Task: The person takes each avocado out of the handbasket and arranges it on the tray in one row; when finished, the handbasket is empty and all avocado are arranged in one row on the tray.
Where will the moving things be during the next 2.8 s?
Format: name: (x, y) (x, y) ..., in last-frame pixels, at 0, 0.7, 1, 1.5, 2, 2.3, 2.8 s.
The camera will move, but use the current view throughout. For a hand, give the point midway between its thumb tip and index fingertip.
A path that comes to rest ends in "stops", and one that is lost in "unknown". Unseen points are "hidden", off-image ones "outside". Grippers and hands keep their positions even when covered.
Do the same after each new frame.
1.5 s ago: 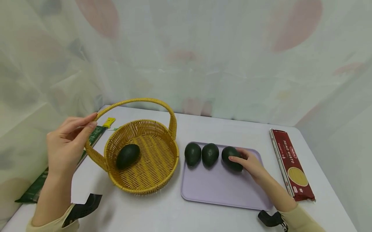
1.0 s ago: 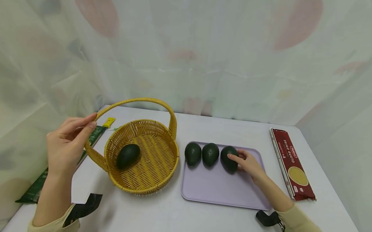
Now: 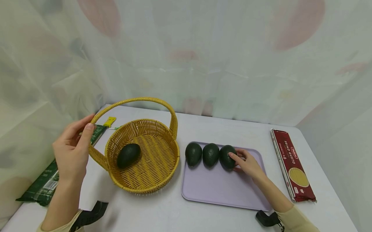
left hand: (85, 120) (84, 122) (84, 122) (79, 126) (80, 129) stops
right hand: (228, 153) (236, 146) (234, 142) (206, 143) (178, 144) (162, 142) (137, 142)

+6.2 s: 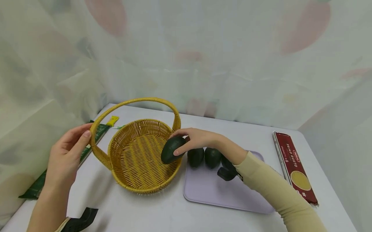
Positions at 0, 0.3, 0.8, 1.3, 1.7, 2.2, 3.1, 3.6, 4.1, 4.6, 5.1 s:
dark green avocado: (173, 150) (186, 148) (209, 149) (230, 152) (246, 156) (253, 160) (248, 161) stops
right hand: (167, 147) (180, 146) (204, 146) (226, 149) (242, 152) (250, 155) stops

